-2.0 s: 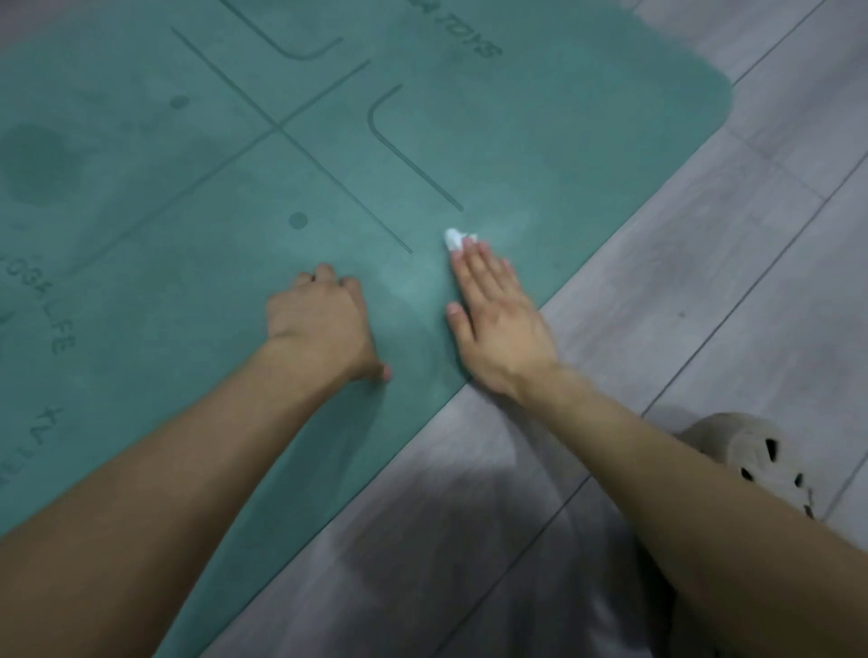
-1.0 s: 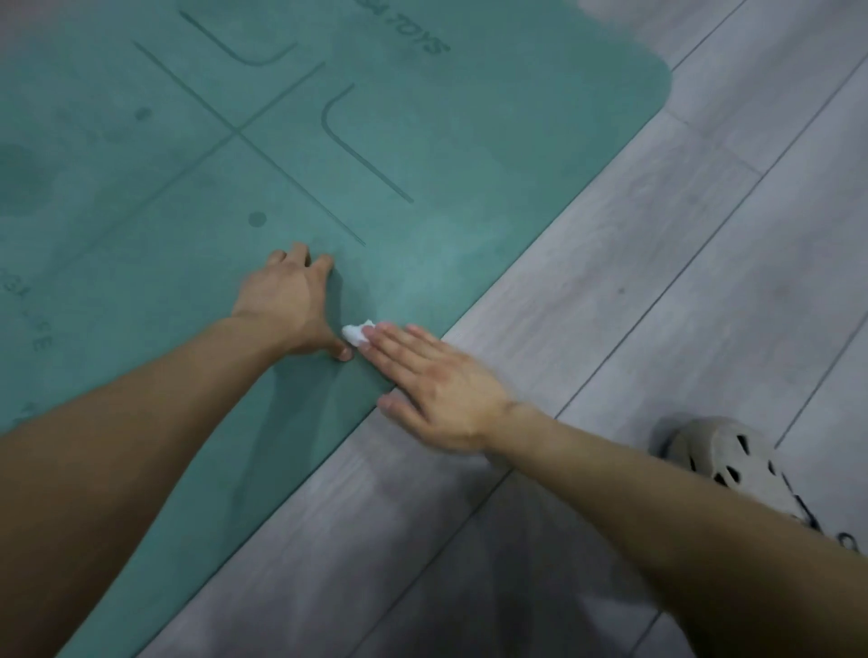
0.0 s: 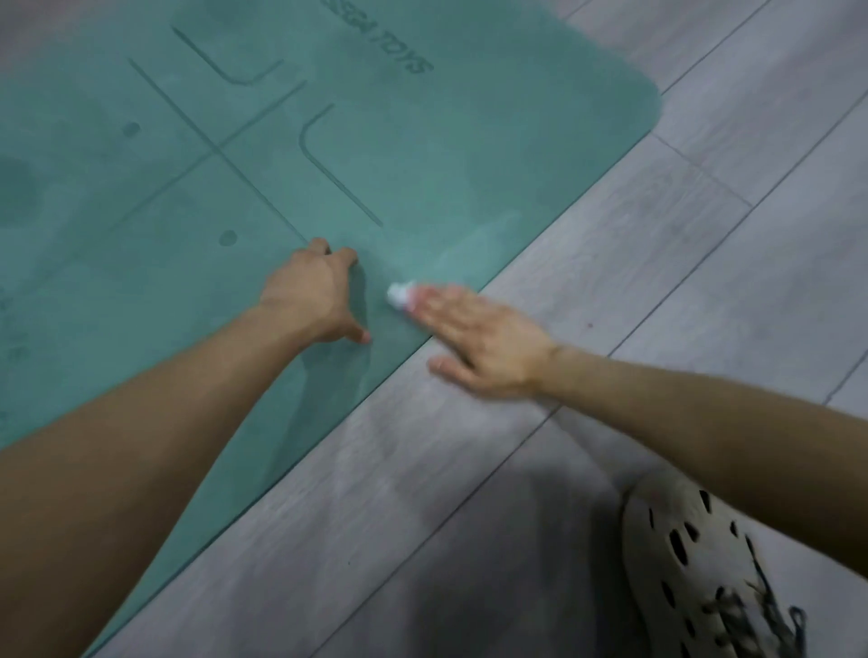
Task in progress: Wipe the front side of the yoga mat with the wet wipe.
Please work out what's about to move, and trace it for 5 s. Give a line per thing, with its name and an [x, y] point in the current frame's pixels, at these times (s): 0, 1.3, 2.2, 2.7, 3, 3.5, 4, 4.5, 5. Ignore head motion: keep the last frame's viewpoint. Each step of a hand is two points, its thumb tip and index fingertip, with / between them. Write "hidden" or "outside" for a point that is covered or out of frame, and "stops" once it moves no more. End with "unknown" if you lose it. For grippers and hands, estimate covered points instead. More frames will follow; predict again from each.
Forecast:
white wet wipe: [401, 294] [456, 236] [402, 212] [382, 236] [386, 250] [390, 252] [388, 241] [377, 241] [386, 233]
left hand: [381, 347]/[352, 266] [391, 323]/[379, 248] [400, 251]/[379, 243] [357, 215]/[350, 213] [384, 221]/[369, 221] [355, 233]/[350, 220] [382, 215]/[363, 223] [339, 208]/[357, 217] [363, 206]/[349, 212]
right hand: [430, 353]/[410, 293] [460, 221]/[449, 216] [402, 211]/[419, 202] [441, 239]/[433, 213] [370, 222]/[386, 222] [427, 222]/[422, 227] [393, 228]/[425, 221] [438, 217]/[439, 231] [425, 226]/[434, 229]

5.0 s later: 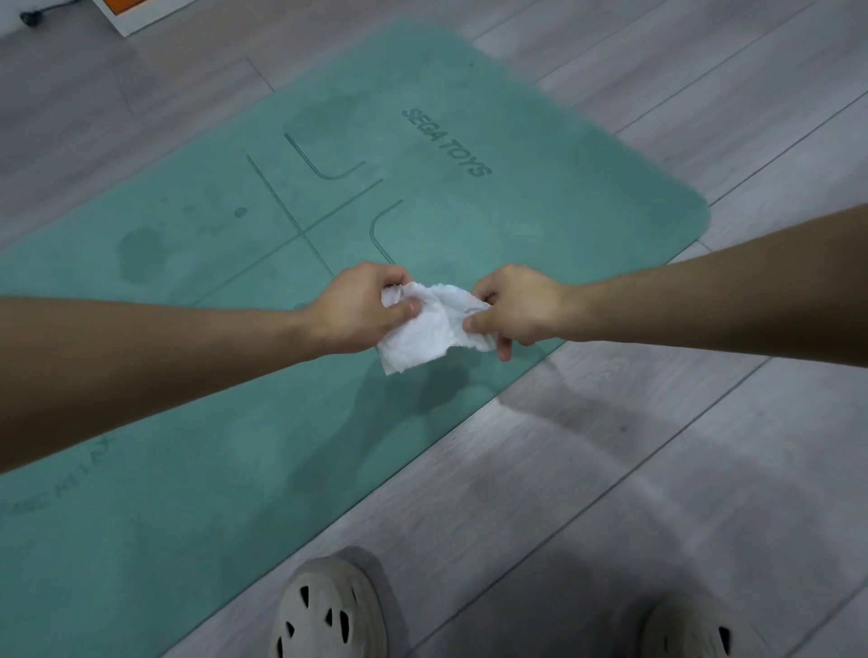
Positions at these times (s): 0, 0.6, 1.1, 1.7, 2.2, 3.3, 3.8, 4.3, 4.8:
white wet wipe: [434, 326] [451, 306] [541, 281] [554, 298] [545, 228] [542, 231] [532, 237] [492, 228] [473, 190]
left hand: [416, 302]/[404, 307] [416, 294]/[439, 308] [445, 330]/[472, 274] [449, 348]/[497, 283] [471, 288]/[480, 248] [469, 271]/[439, 191] [466, 272]/[438, 189] [467, 271]/[437, 191] [447, 263]/[380, 221]
right hand: [470, 322]/[477, 324] [425, 336]/[454, 321] [555, 270]/[577, 285] [573, 276]/[558, 291] [558, 246]/[534, 222] [530, 257]/[532, 224] [529, 244]/[514, 213] [496, 232]/[474, 209] [474, 188]/[463, 164]

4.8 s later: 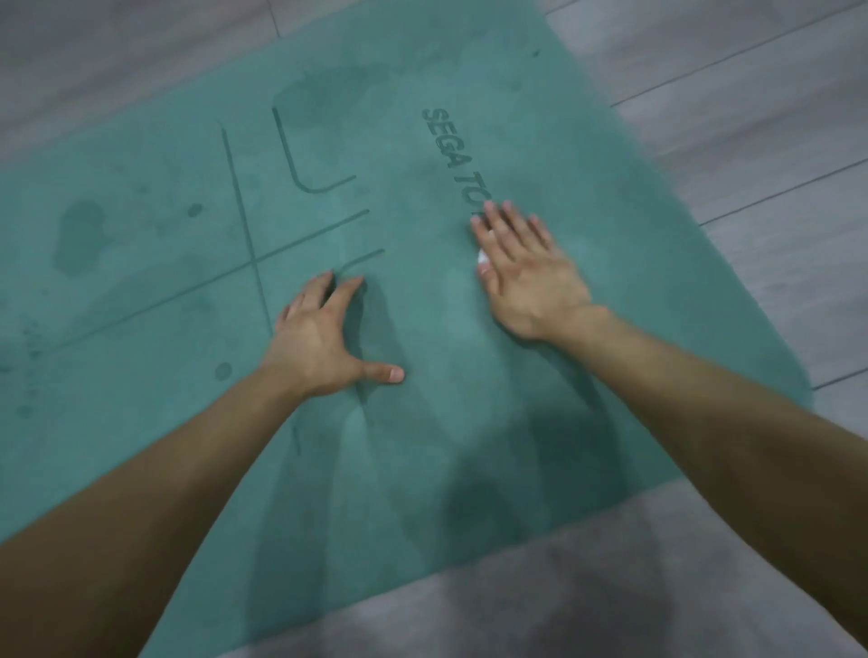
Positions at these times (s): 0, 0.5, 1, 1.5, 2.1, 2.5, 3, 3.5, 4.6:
white wet wipe: [483, 258] [440, 247] [399, 236] [358, 225] [458, 135] [494, 122] [523, 125] [456, 151] [455, 300]
left hand: [409, 371]/[352, 270] [412, 371]/[340, 271] [417, 376]/[336, 273] [415, 372]/[328, 275] [417, 373]/[331, 274] [418, 373]/[330, 274] [418, 373]/[331, 272] [418, 373]/[332, 272] [481, 421]/[397, 301]
right hand: [481, 261]/[480, 215] [462, 208]/[459, 167] [447, 162]/[453, 122] [364, 240]/[359, 196] [422, 188]/[444, 143] [460, 167]/[482, 128] [479, 177]/[507, 132] [421, 205]/[443, 159] [474, 336]/[442, 292]

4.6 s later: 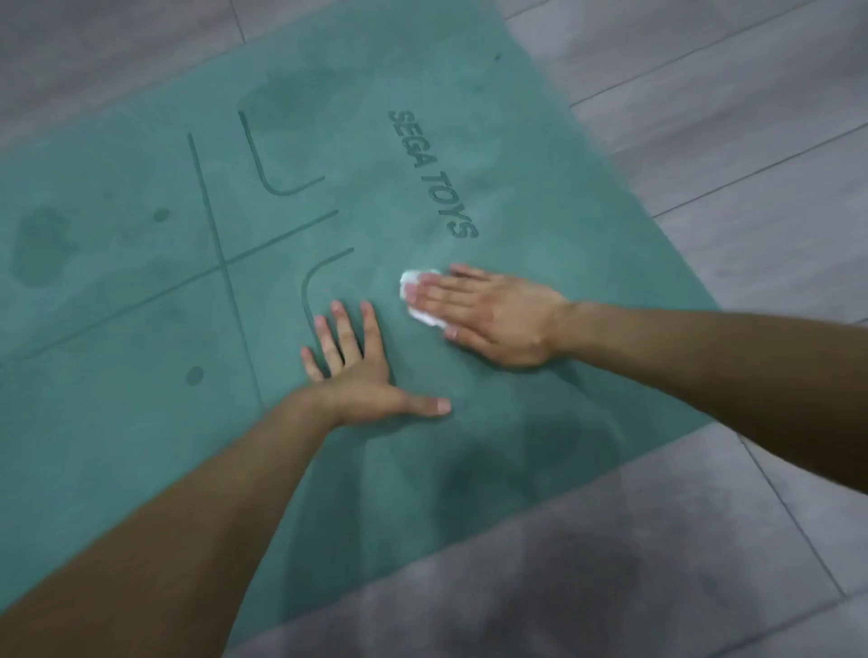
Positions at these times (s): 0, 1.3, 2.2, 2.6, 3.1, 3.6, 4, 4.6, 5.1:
white wet wipe: [423, 296] [432, 278] [503, 237] [492, 253] [493, 267] [524, 237] [512, 250] [521, 236] [486, 327]
left hand: [452, 412]/[368, 300] [467, 427]/[367, 304] stops
right hand: [443, 330]/[410, 288] [452, 332]/[426, 282] [521, 215]/[529, 182] [498, 256]/[487, 215] [471, 327]/[461, 263] [500, 290]/[493, 237] [508, 292]/[496, 235] [496, 300]/[505, 235] [465, 403]/[454, 334]

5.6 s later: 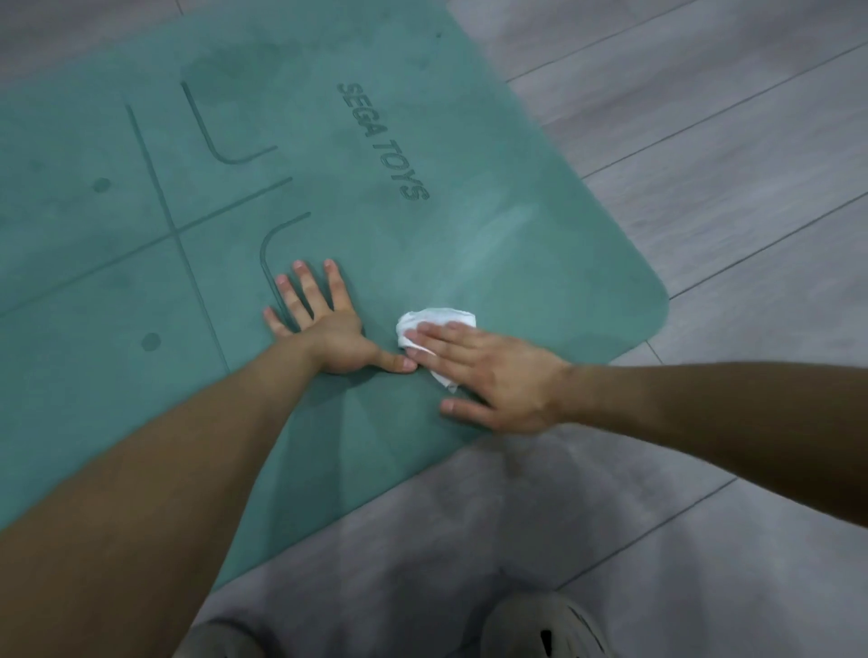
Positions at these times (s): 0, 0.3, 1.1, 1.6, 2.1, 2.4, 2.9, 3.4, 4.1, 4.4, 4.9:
white wet wipe: [437, 336] [523, 255] [547, 286] [466, 372] [482, 394] [632, 327] [648, 284] [575, 267] [622, 282] [579, 204] [560, 193]
left hand: [427, 366]/[327, 263] [433, 367]/[351, 275] [439, 438]/[365, 291] [442, 435]/[368, 292] [447, 435]/[442, 279] [471, 397]/[469, 258] [477, 356]/[489, 237] [483, 355]/[493, 232] [483, 349]/[494, 235] [462, 315]/[490, 238] [451, 276]/[433, 174]
right hand: [438, 397]/[408, 341] [476, 301]/[495, 247] [494, 326]/[523, 272] [441, 437]/[443, 368] [473, 455]/[463, 389] [566, 356]/[608, 306] [570, 301]/[628, 265] [513, 303]/[559, 253] [562, 318]/[606, 267] [526, 228]/[565, 188] [508, 221]/[546, 177]

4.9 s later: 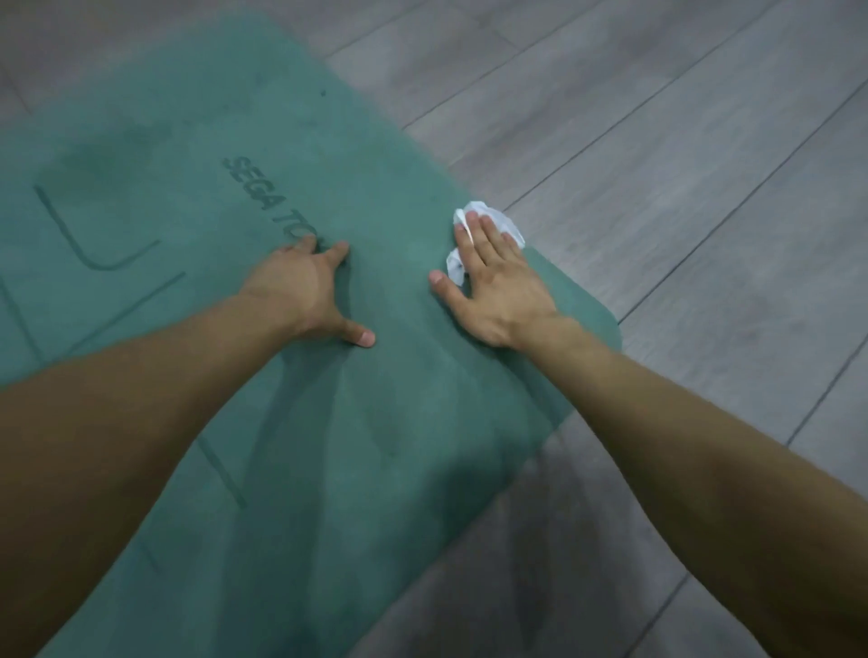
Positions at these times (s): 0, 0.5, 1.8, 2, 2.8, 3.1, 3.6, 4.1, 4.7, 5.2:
white wet wipe: [484, 233] [467, 217] [458, 186] [431, 171] [274, 231] [372, 149] [349, 152] [368, 283] [397, 296] [340, 259]
left hand: [388, 347]/[345, 238] [387, 345]/[347, 232] [385, 339]/[346, 227] [386, 339]/[347, 227] [284, 390]/[216, 285] [278, 394]/[218, 288] [280, 397]/[220, 294] [273, 402]/[228, 314] [350, 435]/[266, 308] [347, 425]/[267, 302]
right hand: [437, 273]/[467, 219] [426, 264]/[448, 204] [433, 245]/[441, 185] [399, 220]/[412, 166] [260, 285]/[256, 233] [334, 186]/[358, 142] [313, 188]/[332, 151] [351, 365]/[338, 292] [396, 355]/[377, 293] [350, 312]/[324, 260]

